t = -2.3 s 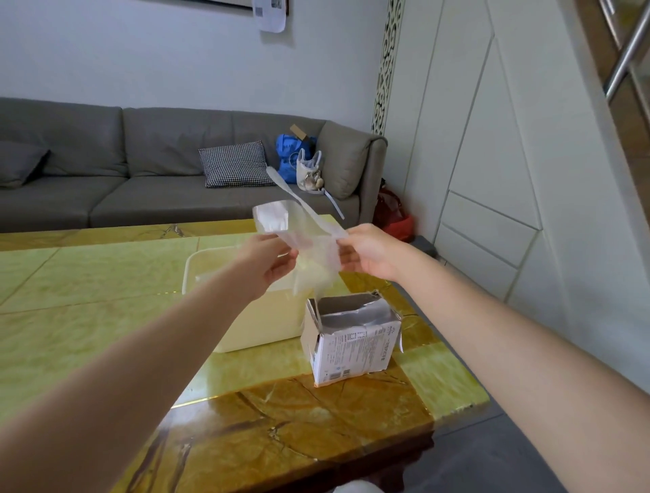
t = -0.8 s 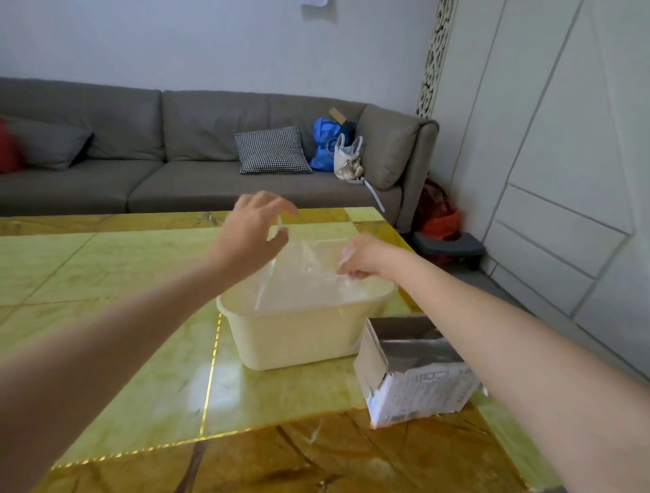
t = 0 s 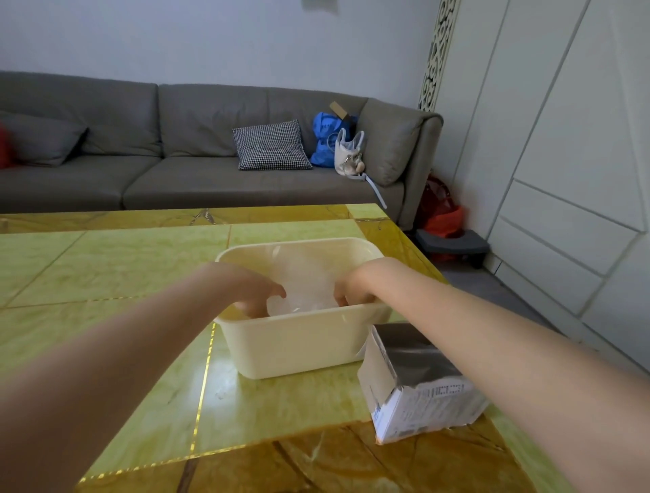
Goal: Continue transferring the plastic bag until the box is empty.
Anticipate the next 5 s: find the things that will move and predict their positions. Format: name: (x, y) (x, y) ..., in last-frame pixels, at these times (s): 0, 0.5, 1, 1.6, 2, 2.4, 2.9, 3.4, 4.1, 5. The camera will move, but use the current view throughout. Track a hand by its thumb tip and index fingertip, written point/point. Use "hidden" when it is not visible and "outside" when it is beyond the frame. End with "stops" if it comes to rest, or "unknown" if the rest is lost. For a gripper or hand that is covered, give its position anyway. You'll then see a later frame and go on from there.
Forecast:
clear plastic glove: (305, 293) (339, 351) (339, 351) (339, 351) (339, 351) (339, 351) hidden hidden hidden hidden
clear plastic glove: hidden hidden hidden (520, 389) (513, 297) (483, 264) (436, 246) (328, 251) (326, 281) (300, 289)
left hand: (265, 318)/(283, 289) (317, 270)/(322, 256) (400, 357)/(396, 344) (410, 324)/(405, 317) (437, 294)/(400, 257) (401, 246)/(403, 259) (377, 247)/(379, 252) (286, 227)/(290, 234) (312, 300)/(317, 291) (260, 320)/(283, 299)
right hand: (354, 300)/(349, 305) (369, 277)/(371, 277) (444, 344)/(451, 350) (412, 291)/(425, 291) (447, 217)/(453, 256) (432, 221)/(415, 243) (370, 243)/(379, 225) (346, 195)/(349, 210) (351, 270)/(355, 236) (338, 309)/(315, 289)

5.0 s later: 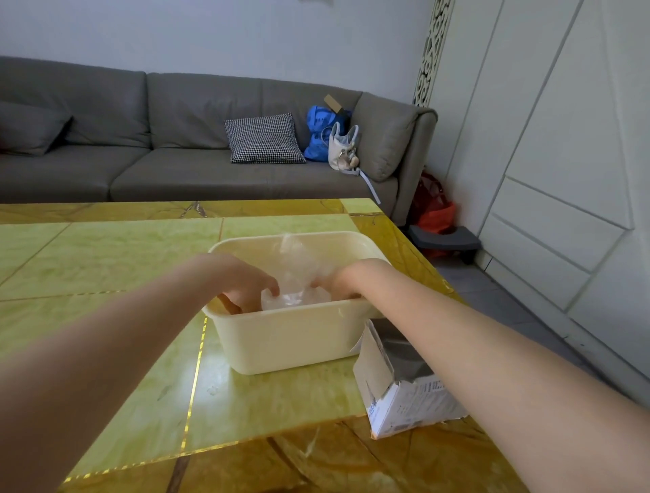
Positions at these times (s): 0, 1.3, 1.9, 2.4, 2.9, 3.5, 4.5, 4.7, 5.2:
clear plastic glove: (297, 283) (306, 303) (306, 303) hidden hidden hidden hidden hidden hidden
clear plastic glove: hidden hidden (533, 386) (644, 355) (587, 316) (543, 296) (513, 324) (521, 304) (498, 248)
left hand: (254, 314)/(277, 293) (292, 267)/(305, 246) (383, 317)/(385, 289) (395, 254)/(395, 267) (371, 218)/(368, 222) (373, 188)/(362, 220) (358, 186)/(363, 195) (367, 162)/(367, 191) (372, 233)/(372, 247)
right hand: (333, 304)/(310, 283) (354, 277)/(363, 280) (447, 277)/(439, 284) (414, 244)/(428, 232) (445, 215)/(447, 243) (436, 209)/(424, 218) (417, 318)/(421, 313) (373, 243)/(375, 209) (380, 160)/(380, 159)

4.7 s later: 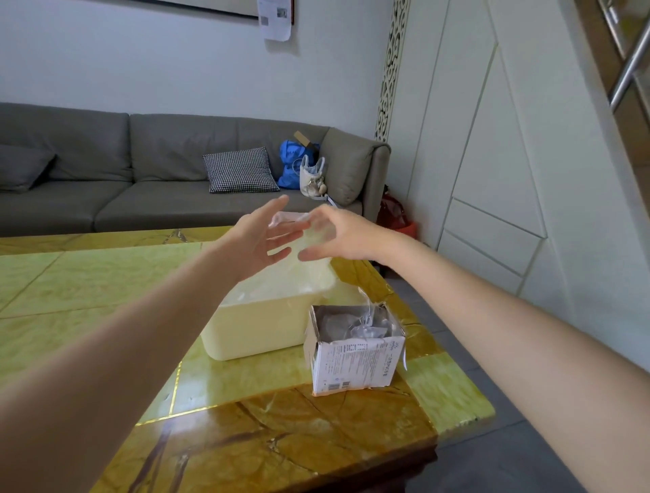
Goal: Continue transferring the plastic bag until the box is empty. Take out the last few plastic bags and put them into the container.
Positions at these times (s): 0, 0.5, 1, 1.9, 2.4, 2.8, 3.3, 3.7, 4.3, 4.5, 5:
clear plastic glove: (295, 254) (312, 240) (252, 251) (257, 281) (251, 280) (251, 280) (259, 287) (253, 284) (253, 284) hidden hidden
clear plastic glove: (361, 323) (361, 323) (361, 323) (361, 323) (361, 323) (361, 323) (361, 323) (361, 323) (359, 323) (350, 298) (322, 258)
left hand: (293, 199)/(297, 217) (302, 244)/(304, 254) (205, 237)/(205, 249) (233, 309)/(249, 302) (243, 258)/(253, 258) (275, 291)/(284, 272) (223, 318)/(245, 294) (259, 265)/(273, 264) (324, 305)/(330, 294) (336, 292)/(339, 258) (311, 242)/(309, 246)
right hand: (299, 250)/(305, 228) (305, 196)/(306, 195) (319, 243)/(313, 233) (296, 295)/(291, 297) (282, 278)/(264, 281) (292, 285)/(280, 277) (309, 294)/(287, 283) (308, 274)/(304, 272) (370, 293)/(360, 283) (347, 269)/(345, 274) (320, 237)/(331, 248)

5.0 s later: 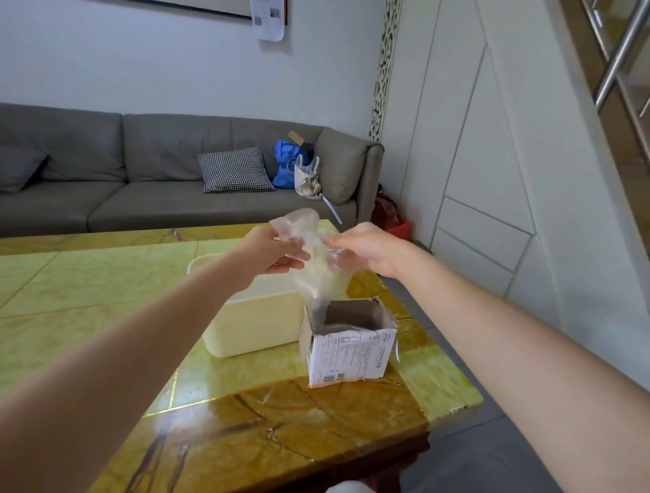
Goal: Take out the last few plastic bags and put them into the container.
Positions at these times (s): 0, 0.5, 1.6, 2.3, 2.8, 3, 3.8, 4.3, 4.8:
clear plastic glove: (317, 254) (315, 242) (273, 274) (264, 288) (251, 285) (243, 283) (243, 283) (243, 283) hidden
clear plastic glove: hidden hidden hidden hidden hidden hidden (346, 283) (338, 263) (321, 241)
left hand: (305, 239)/(304, 243) (258, 226)/(244, 220) (259, 295)/(265, 288) (244, 302)/(242, 303) (306, 269)/(310, 263) (323, 319)/(323, 306) (330, 298)/(325, 259) (344, 268)/(330, 250) (314, 245)/(309, 250)
right hand: (314, 233)/(325, 244) (374, 180)/(369, 194) (304, 262)/(308, 234) (297, 295)/(293, 293) (309, 266)/(312, 274) (352, 318)/(350, 322) (352, 246)/(347, 265) (332, 234)/(327, 244) (321, 217)/(329, 212)

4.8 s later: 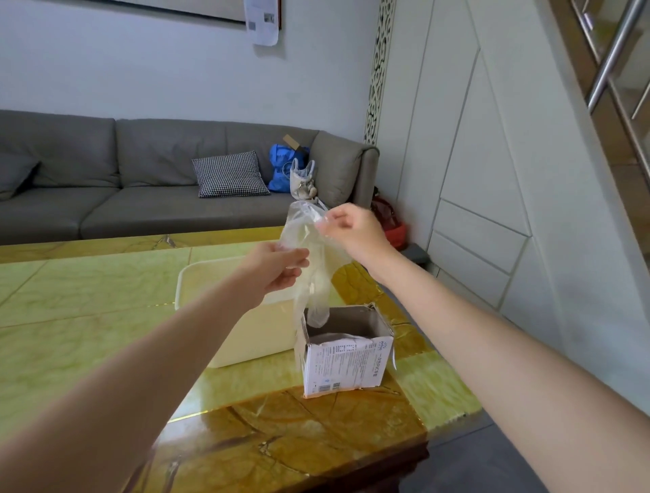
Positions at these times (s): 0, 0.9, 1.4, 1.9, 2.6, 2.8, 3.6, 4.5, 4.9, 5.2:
clear plastic glove: (313, 249) (262, 267) (256, 286) (251, 286) (236, 291) (236, 291) (236, 291) hidden hidden hidden
clear plastic glove: hidden hidden hidden hidden hidden hidden (332, 266) (267, 262) (259, 275) (263, 276)
left hand: (307, 251)/(303, 257) (249, 290)/(258, 279) (230, 311)/(252, 303) (225, 317)/(236, 289) (319, 337)/(322, 313) (317, 336)/(320, 311) (324, 274)/(315, 253) (228, 225)/(228, 234) (266, 246)/(273, 239) (242, 300)/(238, 301)
right hand: (314, 223)/(323, 218) (306, 248)/(304, 236) (265, 261)/(254, 266) (293, 298)/(288, 293) (344, 328)/(344, 330) (344, 320)/(347, 330) (345, 231)/(337, 245) (328, 226)/(321, 217) (310, 248)/(306, 244) (309, 265)/(300, 248)

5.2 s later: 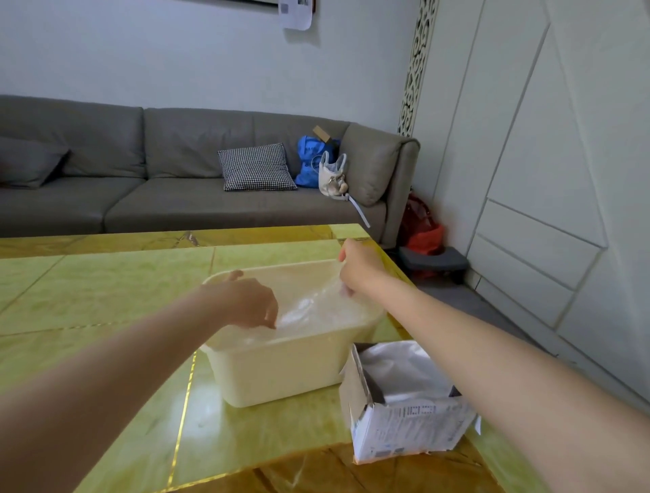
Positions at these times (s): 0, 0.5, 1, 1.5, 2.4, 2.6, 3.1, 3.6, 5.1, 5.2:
clear plastic glove: (313, 307) (315, 317) (295, 312) (305, 350) (305, 350) (305, 350) hidden hidden hidden hidden
clear plastic glove: hidden hidden hidden hidden (403, 332) (420, 331) (407, 262) (349, 252) (300, 310) (293, 307)
left hand: (275, 323)/(268, 321) (296, 335)/(309, 336) (258, 337)/(275, 313) (312, 297)/(328, 297) (386, 347)/(380, 313) (405, 339)/(395, 326) (391, 256)/(390, 256) (307, 230)/(322, 241) (278, 337)/(300, 298) (254, 335)/(289, 295)
right hand: (357, 280)/(345, 257) (325, 305)/(318, 296) (339, 317)/(329, 311) (358, 295)/(358, 294) (409, 303)/(415, 326) (412, 282)/(424, 309) (431, 228)/(412, 228) (350, 273)/(370, 238) (325, 329)/(299, 296) (328, 331)/(302, 292)

